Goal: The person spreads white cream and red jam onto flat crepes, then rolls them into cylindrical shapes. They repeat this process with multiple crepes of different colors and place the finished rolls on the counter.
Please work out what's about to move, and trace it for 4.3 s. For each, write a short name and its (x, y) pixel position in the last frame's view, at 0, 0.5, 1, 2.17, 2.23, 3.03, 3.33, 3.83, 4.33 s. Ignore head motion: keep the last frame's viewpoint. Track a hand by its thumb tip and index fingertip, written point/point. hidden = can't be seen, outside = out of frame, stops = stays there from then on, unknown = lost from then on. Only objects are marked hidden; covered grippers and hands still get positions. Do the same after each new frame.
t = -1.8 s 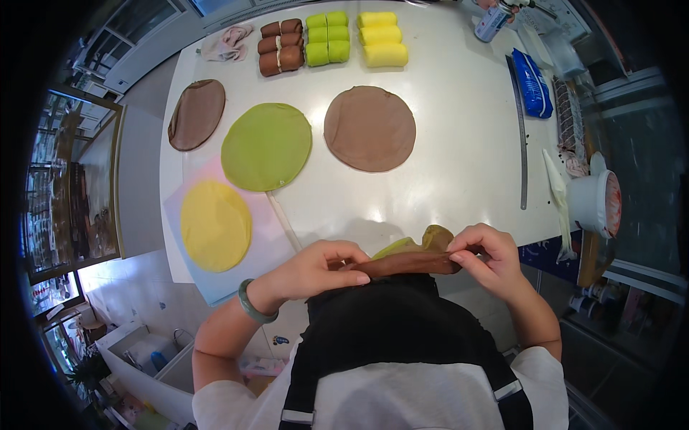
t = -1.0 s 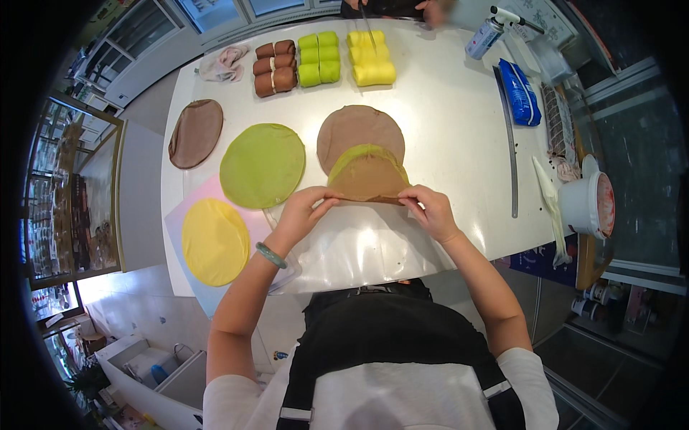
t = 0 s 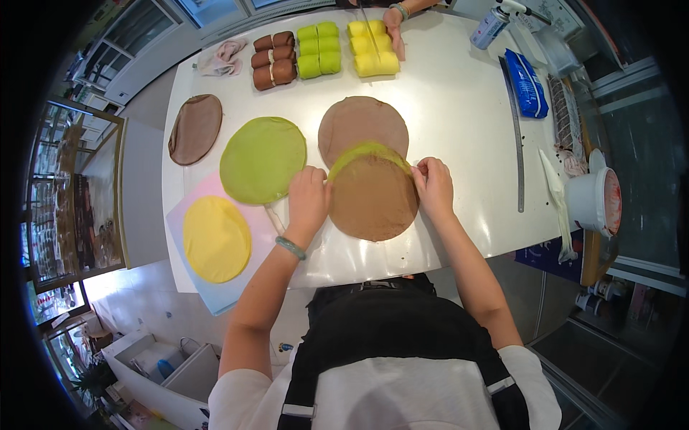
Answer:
brown crepe layered on green crepe: (372, 193) (369, 210) stops
brown crepe: (195, 129) (195, 129) (196, 128) (193, 128) (193, 128) (193, 127) (191, 120) (159, 70) (416, 127)
left hand: (328, 187)/(323, 181) (200, 175)/(197, 172) (205, 164)/(202, 159) (203, 157)/(201, 155) (204, 157)/(201, 155) (189, 145)/(187, 143) (181, 122)/(184, 123) (142, 65)/(147, 62) (379, 93)/(382, 99)
right hand: (411, 172)/(419, 170) (301, 149)/(302, 140) (217, 157)/(213, 151) (209, 157)/(212, 151) (210, 159)/(213, 152) (201, 128)/(206, 128) (197, 102)/(200, 102) (168, 41)/(174, 40) (445, 89)/(442, 94)

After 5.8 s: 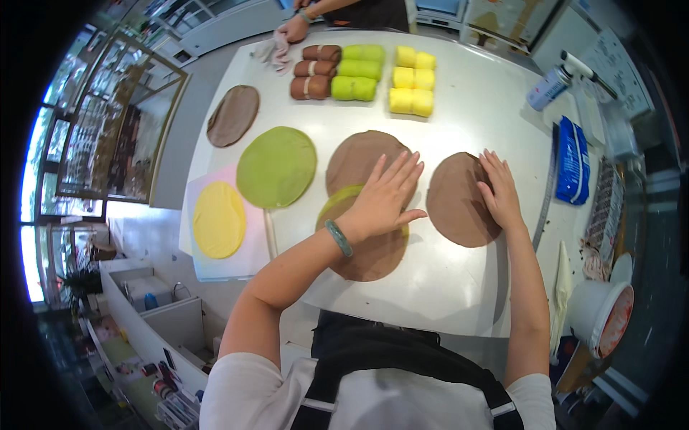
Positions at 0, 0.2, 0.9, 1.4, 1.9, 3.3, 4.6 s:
brown crepe: (233, 116) (233, 116) (231, 118) (229, 117) (229, 115) (240, 125) (246, 122)
left hand: (424, 215)/(421, 164) (300, 166)/(296, 146) (232, 149)/(231, 147) (237, 147)/(235, 142) (242, 140)/(240, 136) (228, 114)/(226, 112) (242, 114)/(239, 96)
right hand: (478, 181)/(481, 156) (429, 171)/(426, 149) (246, 148)/(246, 141) (259, 139)/(255, 133) (253, 134)/(253, 129) (234, 104)/(235, 103) (252, 88)/(254, 87)

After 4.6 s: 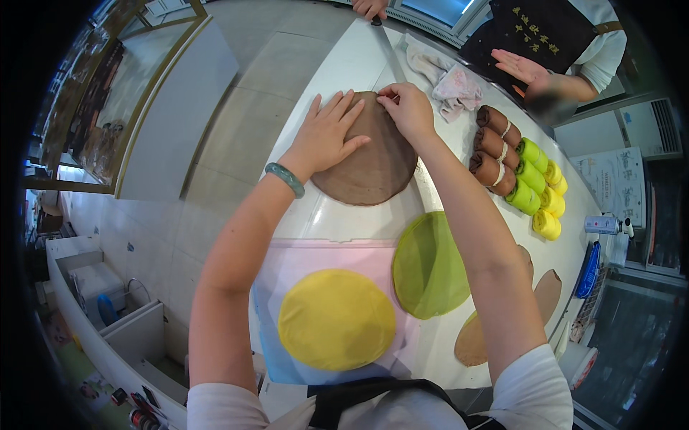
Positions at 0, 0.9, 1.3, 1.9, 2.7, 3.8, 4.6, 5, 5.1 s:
brown crepe: (364, 150) (359, 151) (361, 153) (498, 320) (512, 339) (531, 335) stops
left hand: (364, 137)/(361, 100) (358, 110)/(359, 103) (349, 135)/(349, 124) (431, 306)/(427, 288) (526, 309)/(515, 311) (499, 335)/(515, 312) (341, 192)/(342, 187) (349, 183)/(346, 171) (334, 174)/(329, 162)
right hand: (381, 98)/(382, 96) (380, 121)/(383, 115) (387, 121)/(385, 121) (545, 306)/(528, 297) (541, 314)/(534, 315) (523, 341)/(526, 335) (361, 197)/(365, 189) (363, 175)/(369, 173) (364, 167)/(368, 165)

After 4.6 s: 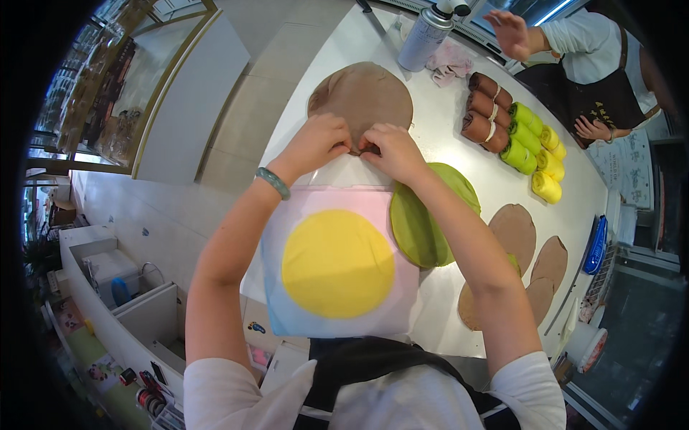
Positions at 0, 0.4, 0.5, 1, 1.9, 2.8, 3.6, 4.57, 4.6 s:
brown crepe: (361, 103) (361, 102) (360, 102) (368, 90) (546, 288) (573, 287) (568, 291) stops
piping bag of white cream: (568, 331) (568, 331) (568, 331) (568, 331) (568, 331) hidden (573, 312) (565, 328) (564, 328)
left hand: (344, 149)/(345, 143) (351, 139)/(348, 129) (337, 133)/(333, 123) (336, 92)/(336, 91) (498, 247)/(503, 242) (554, 291)/(555, 286) (551, 269)/(553, 265) (545, 289)/(553, 281) (542, 292)/(550, 283)
right hand: (363, 154)/(366, 147) (364, 133)/(369, 132) (364, 126)/(368, 125) (389, 74)/(386, 80) (567, 279)/(562, 273) (563, 301)/(562, 301) (565, 312)/(573, 306) (564, 294)/(565, 295) (565, 295)/(565, 295)

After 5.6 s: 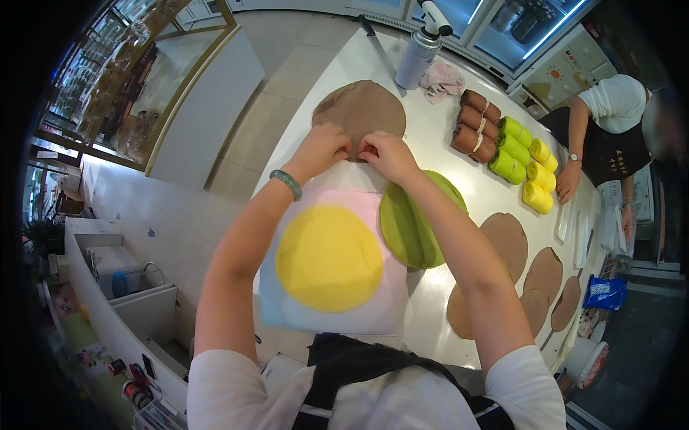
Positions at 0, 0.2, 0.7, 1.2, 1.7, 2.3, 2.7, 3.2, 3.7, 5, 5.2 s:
brown crepe: (360, 116) (358, 116) (359, 114) (359, 114) (360, 113) (375, 67) (373, 19) (552, 360) (581, 340) (544, 330) (545, 331)
left hand: (344, 154)/(344, 152) (345, 158)/(346, 156) (347, 161)/(345, 155) (347, 152)/(347, 148) (333, 131)/(331, 123) (356, 42)/(356, 44) outside (529, 343)/(529, 342) (571, 333)/(569, 330) (536, 314)/(537, 311) (537, 310)/(537, 308)
right hand: (363, 156)/(364, 152) (358, 163)/(360, 157) (358, 160)/(362, 156) (359, 151)/(364, 146) (369, 122)/(371, 124) (402, 50)/(399, 55) outside/(420, 3) (554, 357)/(551, 351) (582, 341)/(580, 338) (549, 330)/(551, 331) (553, 331)/(553, 332)

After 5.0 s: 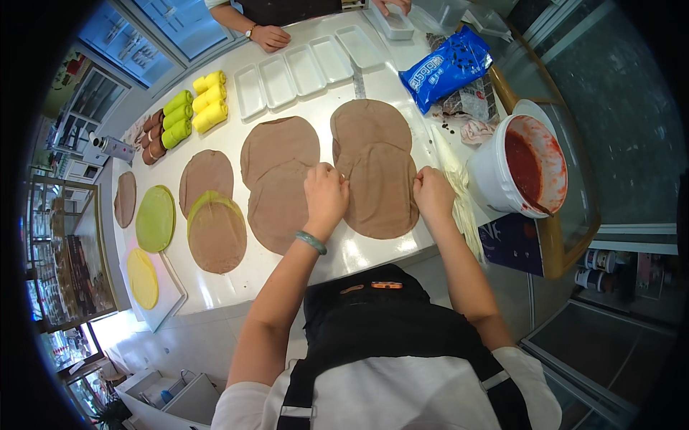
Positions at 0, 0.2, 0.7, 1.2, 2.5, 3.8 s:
piping bag of white cream: (455, 178) (455, 178) (455, 178) (456, 185) (130, 263) (195, 153)
left hand: (345, 183)/(339, 180) (338, 179)/(333, 177) (363, 193)/(355, 165) (378, 209)/(365, 171) (77, 188)/(116, 165) (167, 259)/(168, 245)
right hand: (417, 180)/(422, 178) (421, 177)/(424, 177) (426, 175)/(427, 170) (446, 173)/(456, 151) (135, 244)/(150, 253) (193, 130)/(202, 151)

